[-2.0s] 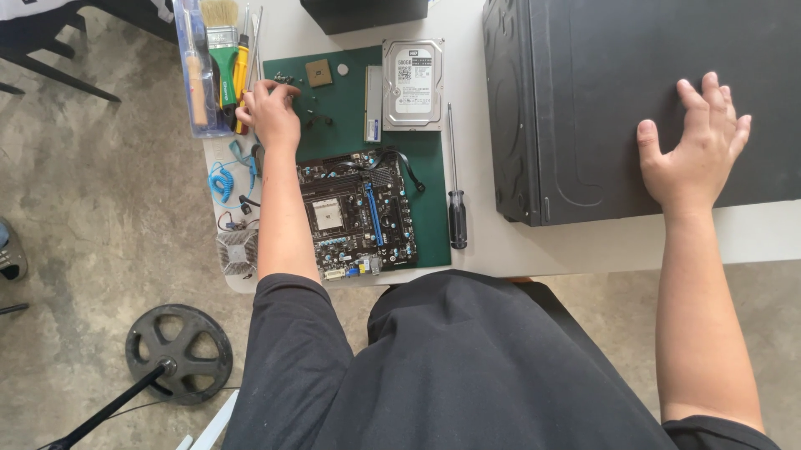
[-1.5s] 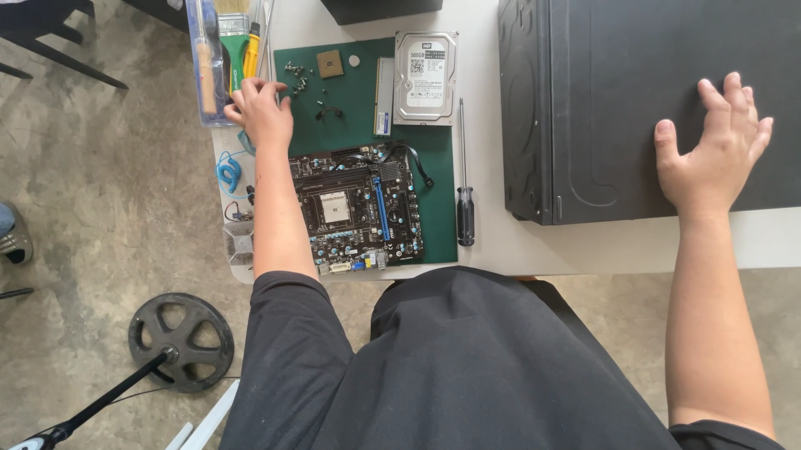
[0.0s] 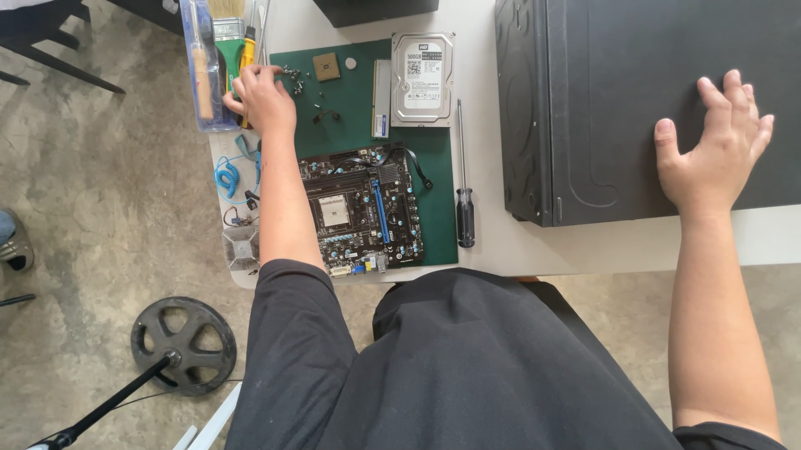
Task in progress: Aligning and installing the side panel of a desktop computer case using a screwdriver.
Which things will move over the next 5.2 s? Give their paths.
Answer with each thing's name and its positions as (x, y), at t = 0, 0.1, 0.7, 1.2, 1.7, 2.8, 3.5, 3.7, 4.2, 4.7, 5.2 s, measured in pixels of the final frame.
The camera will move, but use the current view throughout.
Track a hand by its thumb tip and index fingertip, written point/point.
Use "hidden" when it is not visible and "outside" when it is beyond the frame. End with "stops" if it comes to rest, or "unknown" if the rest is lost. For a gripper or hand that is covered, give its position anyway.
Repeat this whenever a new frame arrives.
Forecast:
long screwdriver with dark translucent handle: (463, 177) (463, 177) (463, 177) (463, 177) (464, 182) (550, 284) (559, 281) (566, 280) (586, 275) (621, 263) (621, 293)
small silver screw: hidden hidden hidden hidden (369, 217) (497, 244) (499, 251) (513, 252) (545, 239) (569, 206) (583, 225)
left hand: (274, 86)/(281, 73) (275, 80)/(282, 72) (281, 78)/(283, 79) (307, 161)/(314, 173) (365, 218)/(360, 218) (489, 237)/(497, 237) (490, 245)/(493, 243) (505, 245)/(506, 244) (538, 230)/(534, 234) (605, 258)/(594, 214) (576, 232)/(588, 213)
right hand: (665, 123)/(701, 84) (665, 124)/(700, 85) (667, 125)/(702, 86) (672, 125)/(708, 85) (460, 243)/(464, 222) (587, 336)/(584, 306) (604, 324)/(597, 303) (609, 323)/(602, 301) (622, 319)/(620, 299) (646, 315)/(658, 294) (636, 350)/(646, 320)

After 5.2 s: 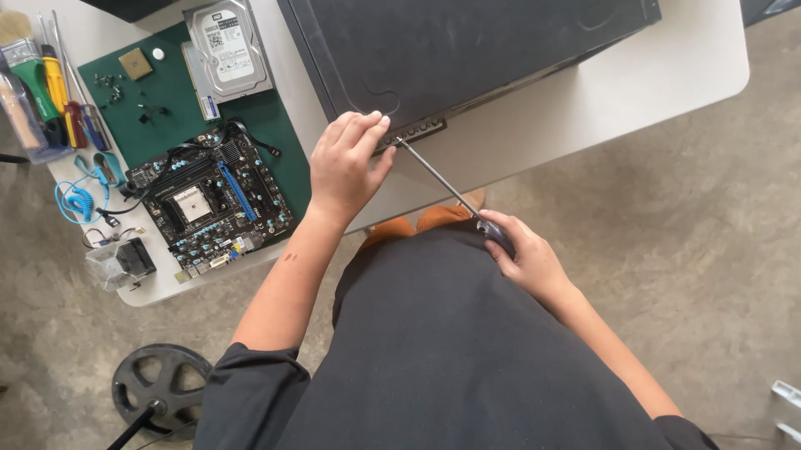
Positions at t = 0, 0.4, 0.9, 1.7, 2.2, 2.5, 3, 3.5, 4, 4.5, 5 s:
long screwdriver with dark translucent handle: (457, 195) (446, 197) (445, 200) (434, 218) (434, 215) (433, 218) (433, 219) (435, 218) stops
left hand: (390, 147)/(385, 122) (402, 146)/(384, 118) (406, 137)/(386, 117) (387, 138)/(386, 117) (386, 132)/(387, 118) stops
right hand: (486, 246)/(483, 213) (470, 250)/(469, 217) (466, 251)/(464, 220) (442, 255)/(449, 250) (451, 258)/(452, 255) (443, 273)/(454, 258) (447, 264)/(457, 259) (456, 269)/(461, 256) (460, 262)/(460, 267) (460, 262)/(459, 257) (478, 261)/(463, 257)

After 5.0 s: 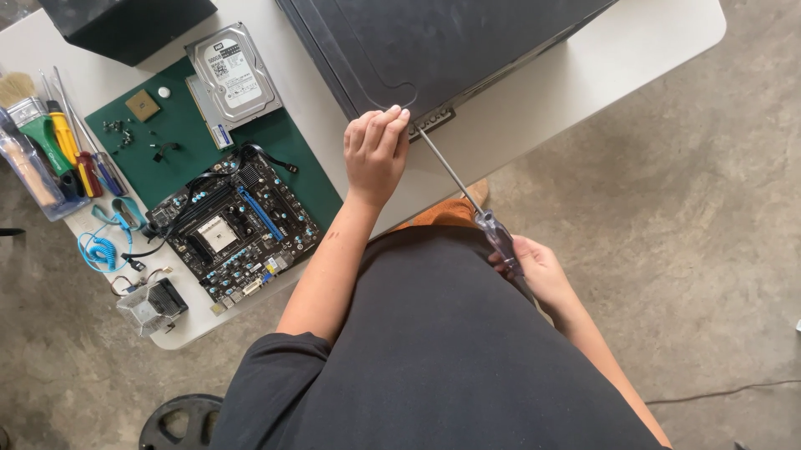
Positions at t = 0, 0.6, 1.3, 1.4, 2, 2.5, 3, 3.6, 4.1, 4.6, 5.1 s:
right hand: (515, 239)/(497, 240) (521, 235)/(502, 232) (487, 260)/(504, 250) (491, 254)/(495, 250) (485, 261)/(505, 247) (511, 232)/(485, 243) (504, 233)/(488, 234) (502, 235)/(483, 240) (497, 232)/(478, 242) (504, 232)/(488, 238) (498, 237)/(484, 243)

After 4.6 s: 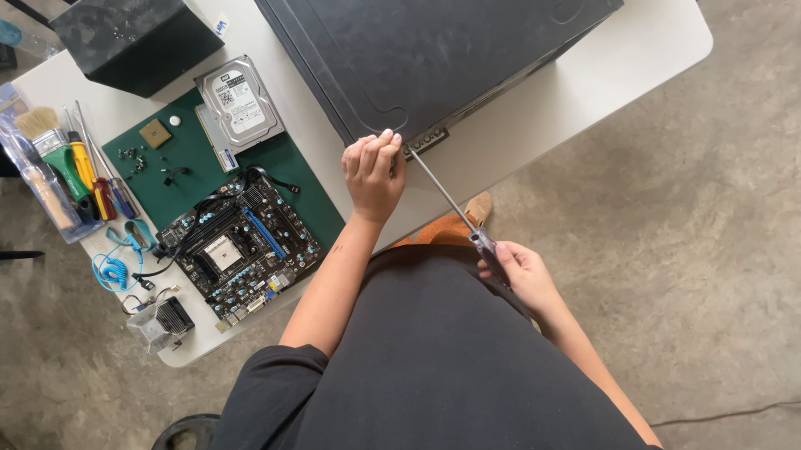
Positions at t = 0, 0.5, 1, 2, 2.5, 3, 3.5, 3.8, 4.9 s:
long screwdriver with dark translucent handle: (463, 217) (458, 220) (458, 220) (455, 229) (452, 226) (448, 233) (455, 228) stops
left hand: (396, 147)/(400, 141) (396, 149)/(399, 141) (401, 166)/(397, 149) (429, 99)/(433, 60) (429, 98)/(432, 61) (430, 98)/(432, 61) (430, 98)/(432, 61) (430, 97)/(430, 61) (414, 159)/(412, 159)
right hand: (498, 245)/(484, 251) (492, 250)/(480, 256) (483, 263)/(484, 256) (484, 259)/(464, 267) (486, 260)/(470, 268) (471, 279)/(472, 276) (481, 276)/(480, 272) (487, 266)/(472, 258) (480, 283)/(489, 250)

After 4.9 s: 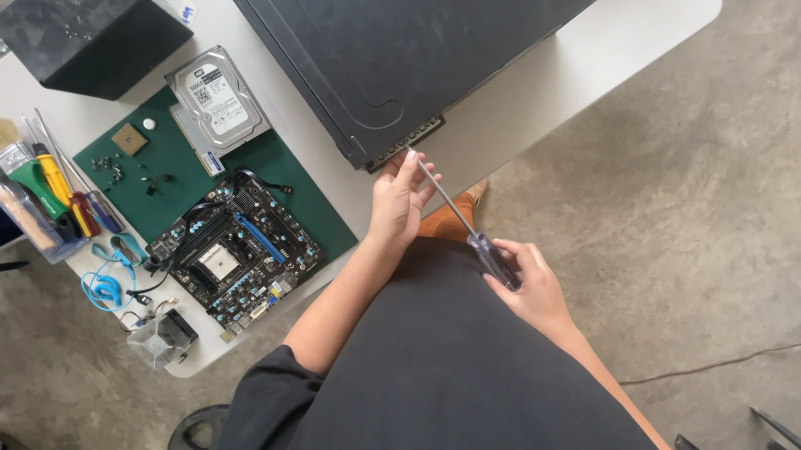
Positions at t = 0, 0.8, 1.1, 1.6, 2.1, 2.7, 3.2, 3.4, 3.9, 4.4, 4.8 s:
long screwdriver with dark translucent handle: (464, 220) (462, 219) (461, 224) (469, 221) (470, 218) (472, 224) (469, 217) (474, 215) (474, 215) (472, 217) (493, 221)
left hand: (414, 156)/(412, 155) (402, 151)/(404, 146) (403, 148)/(404, 146) (405, 149)/(407, 145) (407, 147)/(402, 147) (401, 145)/(404, 146) (402, 152)/(406, 151) (403, 149)/(404, 149) (403, 148)/(401, 147) (402, 145)/(404, 146) (402, 156)/(413, 157)
right hand: (489, 280)/(498, 246) (490, 274)/(499, 251) (481, 288)/(493, 256) (496, 284)/(508, 252) (505, 279)/(511, 244) (507, 285)/(510, 244) (507, 271)/(506, 243) (508, 271)/(511, 231) (513, 268)/(510, 234) (505, 274)/(511, 243) (532, 275)/(527, 250)

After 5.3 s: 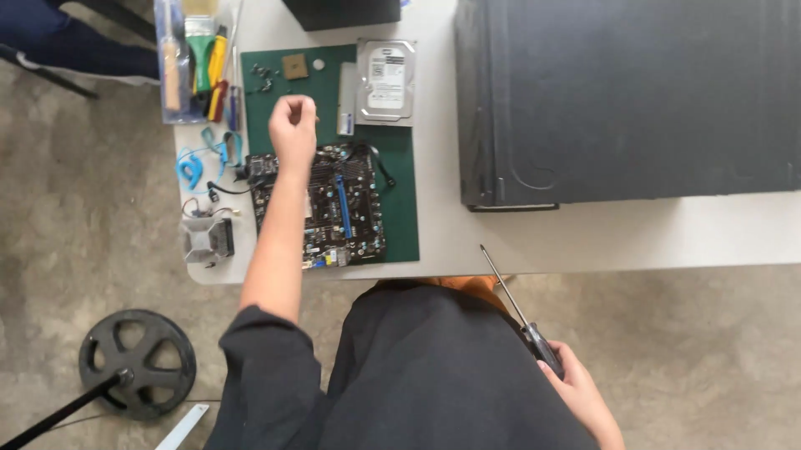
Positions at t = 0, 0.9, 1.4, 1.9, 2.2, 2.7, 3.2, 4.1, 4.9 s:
long screwdriver with dark translucent handle: (521, 314) (509, 300) (507, 302) (538, 306) (578, 338) (598, 371) (586, 365) (542, 292) (544, 295)
small silver screw: hidden hidden hidden hidden (561, 273) (607, 342) (533, 283) (520, 212) (531, 213)
left hand: (307, 104)/(312, 110) (271, 72)/(269, 68) (265, 59)/(267, 58) (432, 183)/(452, 180) (556, 268)/(570, 263) (607, 346)/(605, 335) (608, 397)/(634, 345) (525, 226)/(537, 181) (525, 221)/(532, 179)
right hand: (540, 362)/(539, 348) (531, 346)/(534, 329) (527, 349)/(528, 329) (565, 373)/(573, 336) (603, 409)/(614, 373) (622, 436)/(640, 407) (605, 420)/(636, 405) (545, 358)/(559, 330) (543, 357)/(558, 329)

